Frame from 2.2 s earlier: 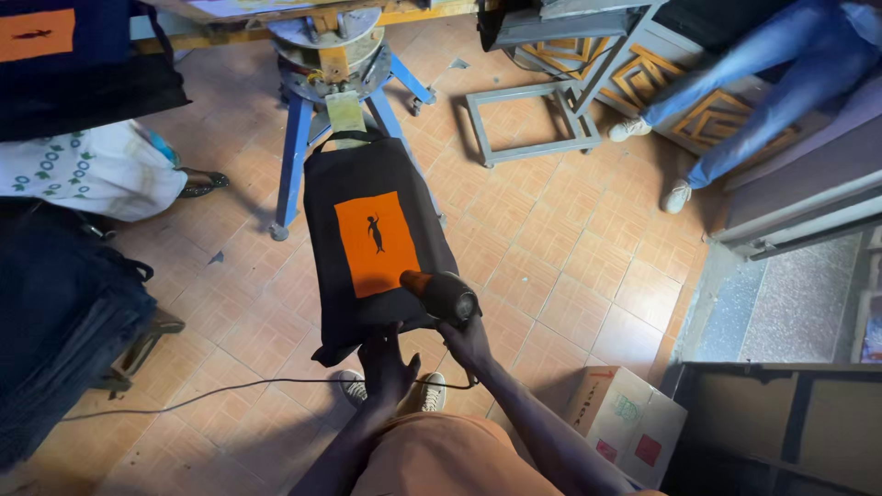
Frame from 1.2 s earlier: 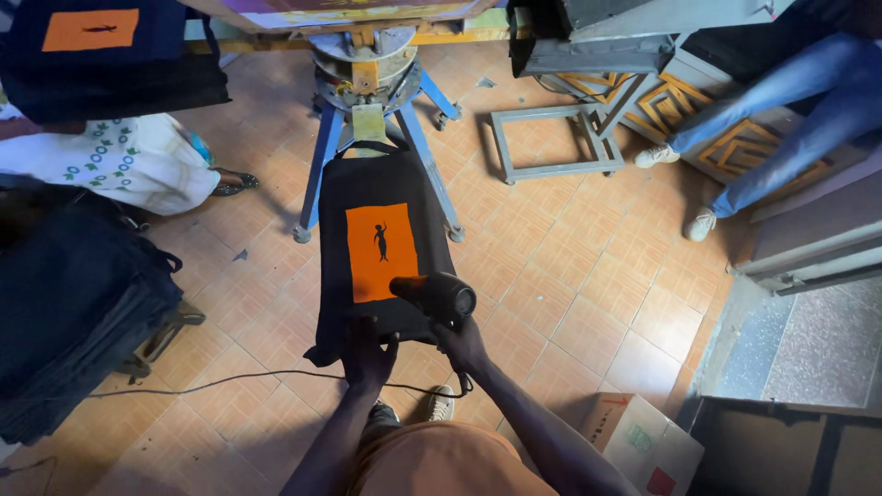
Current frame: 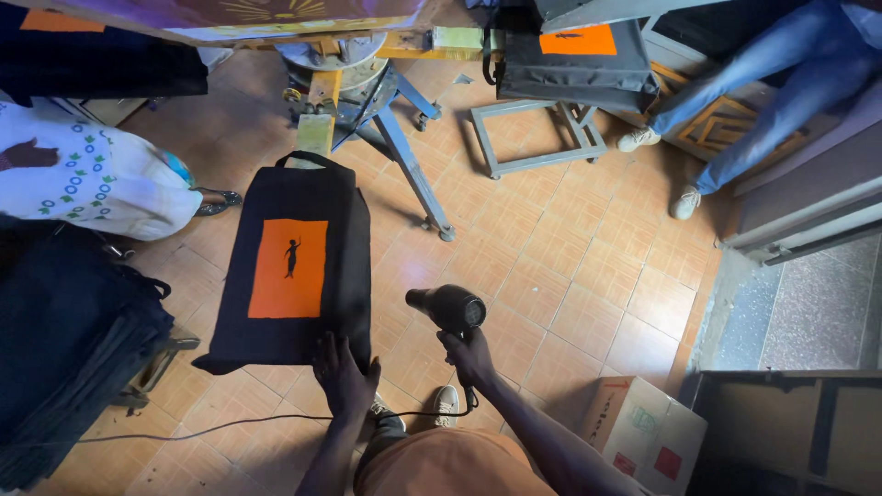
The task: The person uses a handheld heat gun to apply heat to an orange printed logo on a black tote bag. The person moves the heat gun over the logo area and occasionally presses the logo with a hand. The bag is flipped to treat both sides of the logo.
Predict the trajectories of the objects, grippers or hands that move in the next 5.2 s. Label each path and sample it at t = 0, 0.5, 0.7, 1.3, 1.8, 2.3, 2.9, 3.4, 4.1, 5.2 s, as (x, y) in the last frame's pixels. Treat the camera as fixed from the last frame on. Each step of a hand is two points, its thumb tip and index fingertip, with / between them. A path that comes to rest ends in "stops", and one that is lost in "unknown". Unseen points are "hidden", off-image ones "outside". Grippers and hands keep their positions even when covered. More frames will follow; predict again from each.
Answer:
black heat gun (hair dryer): (452, 309) (466, 305) (505, 297) (496, 301) (471, 313) (410, 215) (426, 292) (406, 296) (429, 313) (422, 311)
black tote bag with orange logo: (292, 269) (35, 122) stops
black tote bag with orange logo: (576, 55) (576, 55) (576, 55) (457, 229) (367, 270) (321, 286) (278, 299) (284, 301) (308, 313) (253, 286)
rotating screen-printing carousel: (331, 62) (340, 62) (340, 62) (336, 81) (339, 93) (325, 81) stops
left hand: (377, 361)/(342, 334) (275, 329)/(242, 322) (367, 341)/(340, 327) (477, 325)/(461, 301) (395, 336)/(370, 310) (391, 344)/(344, 317) (364, 342)/(313, 319) (356, 342)/(323, 324) (370, 355)/(338, 334) (370, 376)/(361, 337)
right hand: (441, 335)/(446, 339) (455, 331)/(459, 332) (487, 313)/(491, 320) (485, 323)/(488, 333) (463, 340)/(465, 350) (410, 240)/(414, 246) (429, 321)/(430, 306) (412, 320)/(413, 310) (428, 341)/(430, 331) (415, 340)/(419, 331)

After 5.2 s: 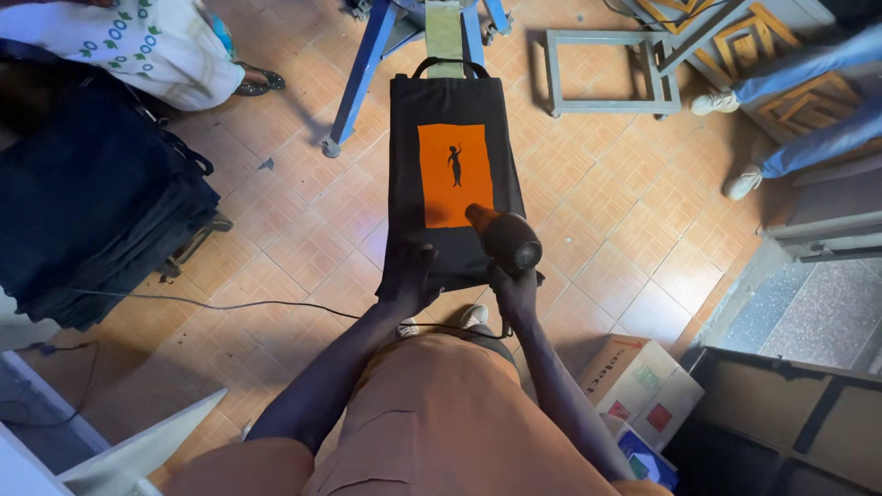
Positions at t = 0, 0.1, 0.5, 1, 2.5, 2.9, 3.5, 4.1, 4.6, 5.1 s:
left hand: (438, 293)/(436, 255) (443, 288)/(436, 260) (470, 253)/(454, 202) (453, 277)/(450, 226) (465, 291)/(461, 238) (456, 265)/(450, 239) (454, 263)/(446, 234) (456, 264)/(448, 235) (456, 263)/(438, 219) (454, 261)/(424, 214)
right hand: (496, 268)/(499, 261) (490, 264)/(496, 258) (501, 263)/(505, 260) (502, 260)/(505, 257) (494, 278)/(493, 276) (506, 274)/(499, 281) (501, 266)/(500, 272) (494, 264)/(496, 268) (494, 259)/(498, 254) (484, 257)/(487, 257)

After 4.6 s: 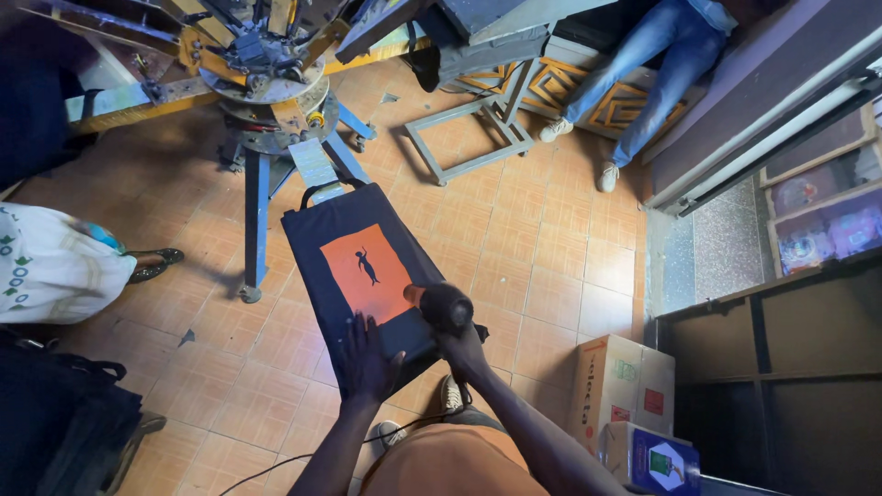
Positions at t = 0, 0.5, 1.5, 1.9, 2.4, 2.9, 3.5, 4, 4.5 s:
black heat gun (hair dryer): (442, 307) (431, 308) (410, 276) (430, 307) (440, 314) (435, 317) (443, 315) (453, 314) (452, 309)
black tote bag with orange logo: (369, 278) (368, 277) (368, 277) (368, 278) (370, 278) (368, 280) (373, 278) (387, 273) (389, 271)
left hand: (404, 352)/(372, 320) (402, 351)/(357, 322) (400, 351)/(360, 324) (407, 354)/(385, 330) (401, 347)/(373, 319) (398, 350)/(363, 325) (419, 351)/(388, 316) (428, 358)/(401, 322) (429, 369)/(405, 325)
right hand: (436, 333)/(438, 326) (425, 335)/(428, 334) (398, 300)/(404, 298) (422, 333)/(425, 329) (436, 345)/(440, 346) (436, 346)/(438, 349) (435, 340)/(442, 335) (444, 341)/(451, 335) (441, 334)/(446, 331)

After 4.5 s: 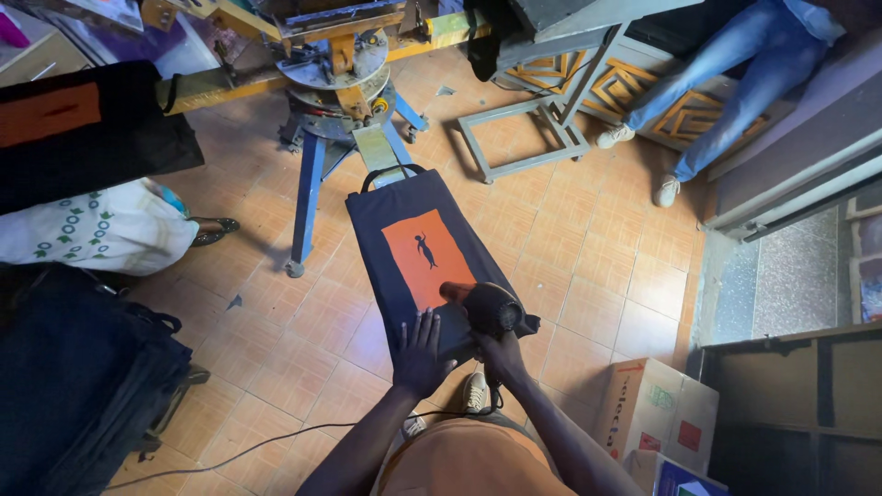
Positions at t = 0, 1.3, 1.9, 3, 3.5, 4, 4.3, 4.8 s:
black heat gun (hair dryer): (487, 309) (513, 298) (431, 285) (399, 258) (391, 254) (397, 266) (404, 276) (406, 301)
black tote bag with orange logo: (429, 263) (441, 260) (459, 257) (435, 250) (433, 251) (429, 252) stops
left hand: (456, 364)/(438, 318) (470, 320)/(442, 298) (458, 311)/(456, 312) (413, 279)/(404, 280) (406, 269)/(391, 271) (414, 289)/(406, 288) (424, 298)/(417, 300) (432, 320)/(423, 322)
right hand: (472, 332)/(478, 329) (487, 326)/(497, 316) (471, 298)/(459, 283) (420, 273)/(431, 237) (411, 256)/(423, 218) (422, 280)/(425, 244) (424, 268)/(423, 236) (421, 288)/(405, 253)

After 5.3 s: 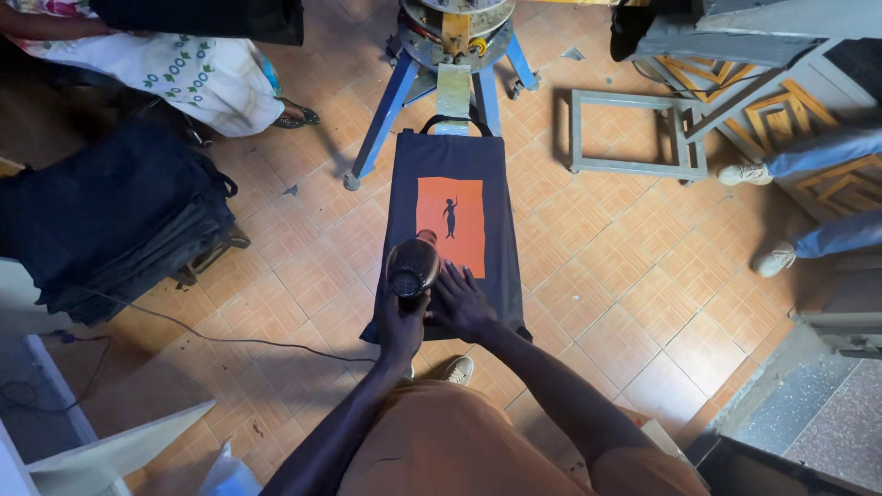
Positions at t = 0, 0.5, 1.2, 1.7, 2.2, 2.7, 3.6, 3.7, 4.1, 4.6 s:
black heat gun (hair dryer): (412, 267) (434, 278) (504, 269) (492, 289) (478, 290) (456, 290) (497, 309) (512, 312) (560, 330) (512, 274)
black tote bag with orange logo: (451, 230) (447, 233) (440, 235) (434, 228) (423, 227) (381, 222) outside stops
black tote bag with orange logo: (703, 45) (703, 45) (703, 45) (703, 45) (703, 45) (703, 45) (703, 45) (703, 45) (703, 45) (462, 228)
rotating screen-printing carousel: (456, 22) (456, 22) (456, 22) (456, 22) (456, 22) (420, 1) (455, 3) stops
left hand: (427, 290)/(423, 287) (442, 303)/(437, 305) (469, 301)/(457, 276) (441, 302)/(438, 266) (429, 303)/(427, 262) (388, 287)/(378, 254) (373, 272)/(354, 235) (381, 267)/(363, 232) (431, 274)/(418, 240) (463, 292)/(439, 254)
right hand: (423, 316)/(426, 275) (446, 299)/(441, 294) (474, 291)/(483, 281) (470, 312)/(474, 309) (450, 308)/(466, 301) (429, 306)/(424, 313) (465, 316)/(460, 318) (477, 315)/(458, 326) (523, 332)/(523, 339) (496, 299)/(506, 295)

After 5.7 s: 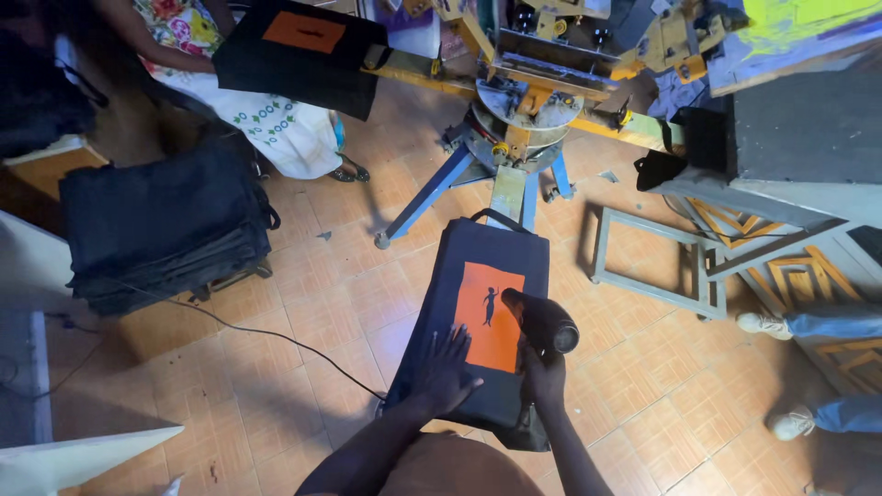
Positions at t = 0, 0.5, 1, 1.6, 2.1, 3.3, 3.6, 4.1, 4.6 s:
black heat gun (hair dryer): (544, 325) (520, 326) (518, 362) (526, 400) (534, 406) (516, 381) (516, 353) (507, 370) (526, 417)
black tote bag with orange logo: (485, 320) (474, 308) (472, 310) (499, 337) (514, 349) (479, 336) (467, 331) (456, 322) (475, 330)
left hand: (483, 381)/(471, 334) (476, 390)/(473, 342) (474, 368)/(466, 320) (455, 384)/(422, 355) (478, 412)/(467, 389) (468, 433)/(465, 392) (443, 428)/(447, 379) (434, 432)/(441, 373) (451, 425)/(444, 371)
right hand: (529, 352)/(523, 357) (495, 347)/(502, 344) (502, 390)/(497, 381) (524, 432)/(518, 420) (523, 435)/(522, 429) (502, 402)/(511, 396) (495, 376)/(501, 369) (483, 391)/(492, 388) (503, 442)/(510, 439)

